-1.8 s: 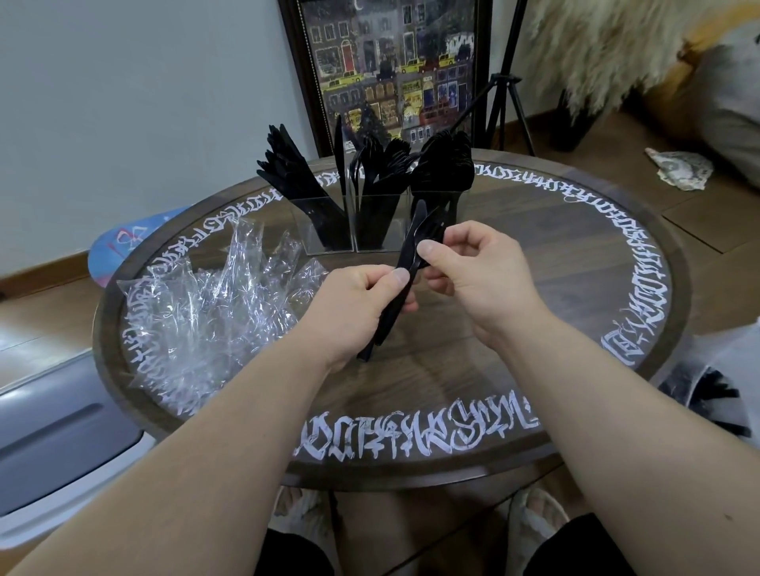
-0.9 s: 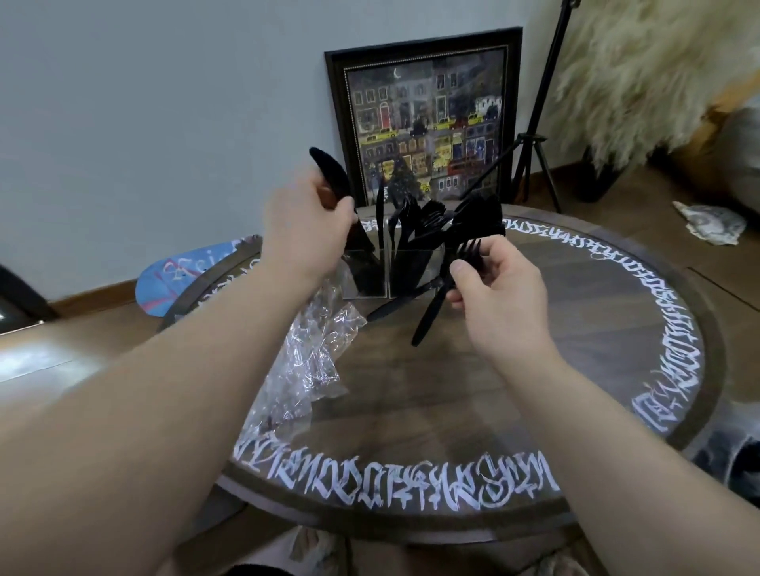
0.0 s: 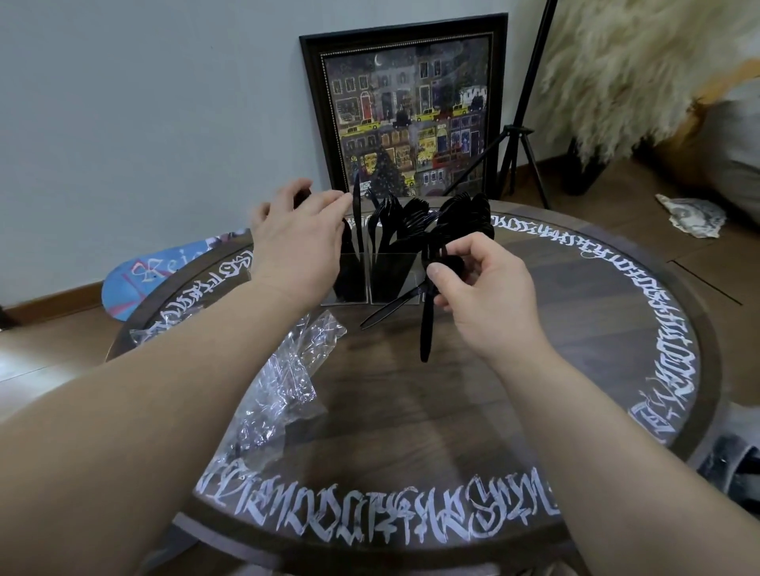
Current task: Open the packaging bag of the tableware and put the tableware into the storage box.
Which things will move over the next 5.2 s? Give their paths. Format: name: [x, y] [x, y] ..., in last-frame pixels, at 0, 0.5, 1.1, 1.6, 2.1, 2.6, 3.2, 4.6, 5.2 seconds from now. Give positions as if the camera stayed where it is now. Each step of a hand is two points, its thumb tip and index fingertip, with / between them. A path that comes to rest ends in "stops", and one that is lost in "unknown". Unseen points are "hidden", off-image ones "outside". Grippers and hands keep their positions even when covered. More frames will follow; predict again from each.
black plastic fork: [429, 299] [422, 300] [361, 196] [379, 190] [386, 225] hidden hidden hidden hidden
black plastic spoon: [411, 295] [406, 300] [442, 280] [448, 280] [455, 285] [522, 228] [473, 224] hidden hidden
bunch of clear plastic wrappers: [275, 380] [275, 380] [275, 380] [275, 380] [275, 380] [275, 380] [275, 380] [229, 381] [210, 374]
left hand: [338, 219]/[346, 193] [403, 246]/[418, 240] [343, 157]/[349, 149] [354, 148]/[358, 146] [380, 224]/[381, 218] [421, 297]/[431, 262] [425, 290]/[433, 251] [225, 345]/[169, 329] [214, 341]/[224, 358]
right hand: [431, 263]/[437, 260] [419, 271]/[429, 264] [468, 246]/[452, 232] [478, 247]/[461, 233] [485, 255]/[468, 235] [570, 206]/[563, 202] [497, 216]/[489, 208] [345, 338]/[376, 378] [257, 343]/[293, 325]

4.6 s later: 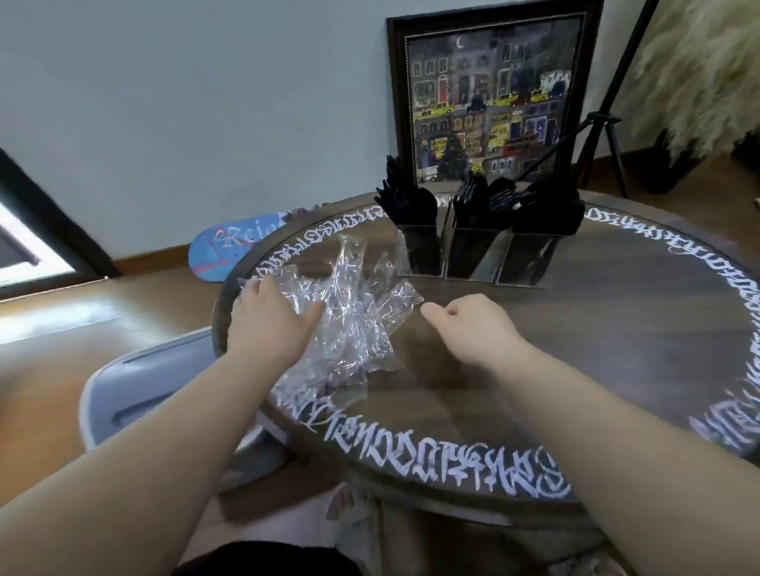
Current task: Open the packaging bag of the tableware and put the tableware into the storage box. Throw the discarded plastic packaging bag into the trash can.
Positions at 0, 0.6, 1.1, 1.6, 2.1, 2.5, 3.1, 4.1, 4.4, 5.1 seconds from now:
bunch of clear plastic wrappers: [335, 323] [313, 314] [335, 315] [346, 319] [350, 320] [357, 315] [348, 361] [67, 440] [86, 453] hidden
gray trash can lid: [154, 386] [154, 386] [154, 386] [154, 386] [154, 386] [154, 386] [154, 386] [139, 363] [152, 354] [154, 367]
left hand: [321, 297]/[273, 280] [309, 294]/[315, 311] [319, 325]/[339, 322] [330, 308]/[290, 321] [352, 310]/[348, 286] [371, 337]/[370, 282] [360, 360]/[361, 324] [145, 438]/[129, 397] [130, 439]/[125, 398] [146, 441]/[132, 397]
right hand: [428, 303]/[456, 341] [345, 300]/[372, 289] [353, 327]/[367, 294] [366, 331]/[384, 296] [381, 328]/[394, 296] [359, 331]/[381, 297] [390, 353]/[362, 341] [180, 408]/[164, 408] [193, 414]/[177, 413] [161, 436]/[179, 423]

